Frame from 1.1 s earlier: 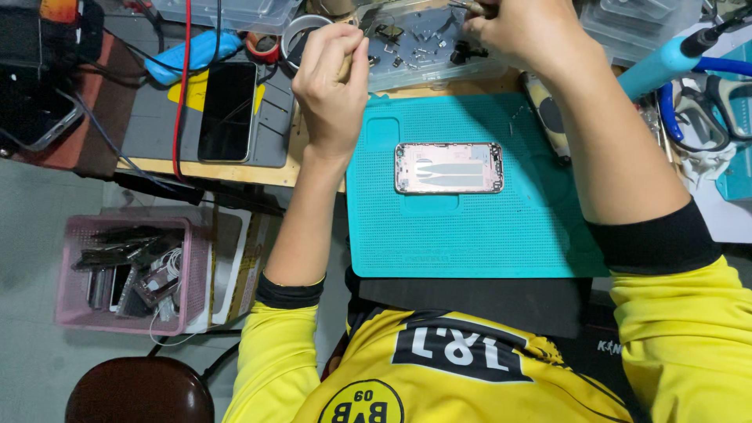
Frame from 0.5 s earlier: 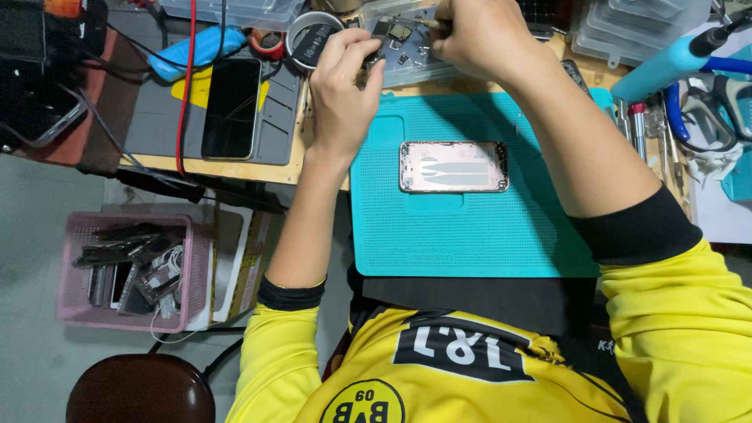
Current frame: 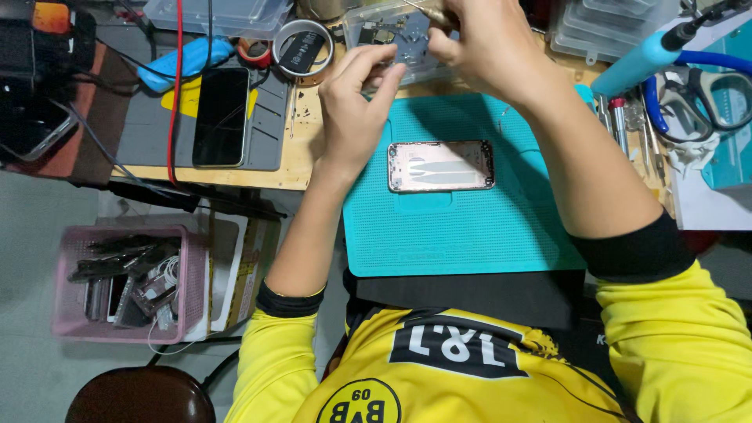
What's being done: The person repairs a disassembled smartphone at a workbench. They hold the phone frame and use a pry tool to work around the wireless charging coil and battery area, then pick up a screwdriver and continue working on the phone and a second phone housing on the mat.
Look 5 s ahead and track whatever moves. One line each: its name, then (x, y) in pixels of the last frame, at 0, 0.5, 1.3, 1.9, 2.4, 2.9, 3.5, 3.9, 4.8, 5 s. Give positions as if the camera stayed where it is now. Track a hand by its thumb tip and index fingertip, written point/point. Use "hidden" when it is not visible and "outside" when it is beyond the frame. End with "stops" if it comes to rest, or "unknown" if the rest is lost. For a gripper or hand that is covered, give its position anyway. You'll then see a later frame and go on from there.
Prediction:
pink phone housing: (441, 167) (441, 167) (441, 167) (441, 167) (441, 167) (441, 167) (440, 158) (461, 146) (452, 179) (453, 180)
small brass screwdriver: (439, 16) (497, 117) (511, 127) (502, 134) (492, 150) (490, 162) (530, 132) (569, 118) (484, 139) (483, 140)
left hand: (403, 69)/(396, 48) (465, 118)/(472, 114) (455, 147)/(462, 137) (457, 146)/(462, 138) (446, 158)/(454, 133) (443, 161)/(455, 139) (430, 132)/(422, 131) (431, 121)/(434, 120) (438, 145)/(458, 144) (438, 144)/(458, 145)
right hand: (431, 36)/(442, 22) (482, 123)/(489, 116) (483, 142)/(481, 140) (476, 149)/(480, 145) (476, 160)/(467, 140) (475, 167)/(470, 158) (519, 135)/(519, 131) (543, 118)/(545, 117) (471, 149)/(482, 143) (470, 150)/(478, 144)

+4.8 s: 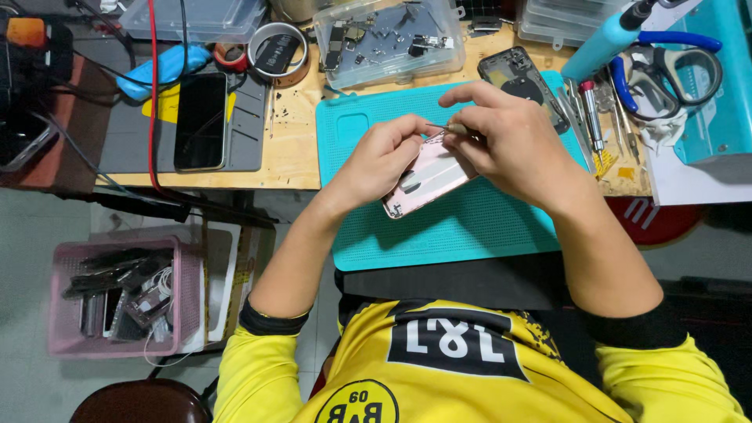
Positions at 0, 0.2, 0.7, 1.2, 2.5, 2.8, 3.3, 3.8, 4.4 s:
pink phone housing: (434, 173) (435, 174) (435, 175) (428, 179) (417, 161) (418, 163) (421, 169) (415, 170) (415, 170)
small brass screwdriver: (462, 130) (461, 131) (457, 130) (452, 133) (463, 113) (463, 102) (437, 46) (429, 45) (426, 73)
left hand: (419, 141)/(439, 139) (419, 140)/(439, 140) (420, 140)/(437, 138) (426, 141)/(428, 136) (406, 137)/(399, 143) (407, 139)/(399, 143) (409, 147)/(399, 149) (381, 102)/(374, 94) (391, 97)/(380, 71)
right hand: (450, 141)/(460, 135) (448, 143)/(457, 136) (443, 142)/(452, 134) (443, 143)/(453, 134) (450, 127)/(462, 124) (445, 107)/(465, 105) (443, 53)/(439, 37) (425, 54)/(423, 43) (439, 64)/(438, 61)

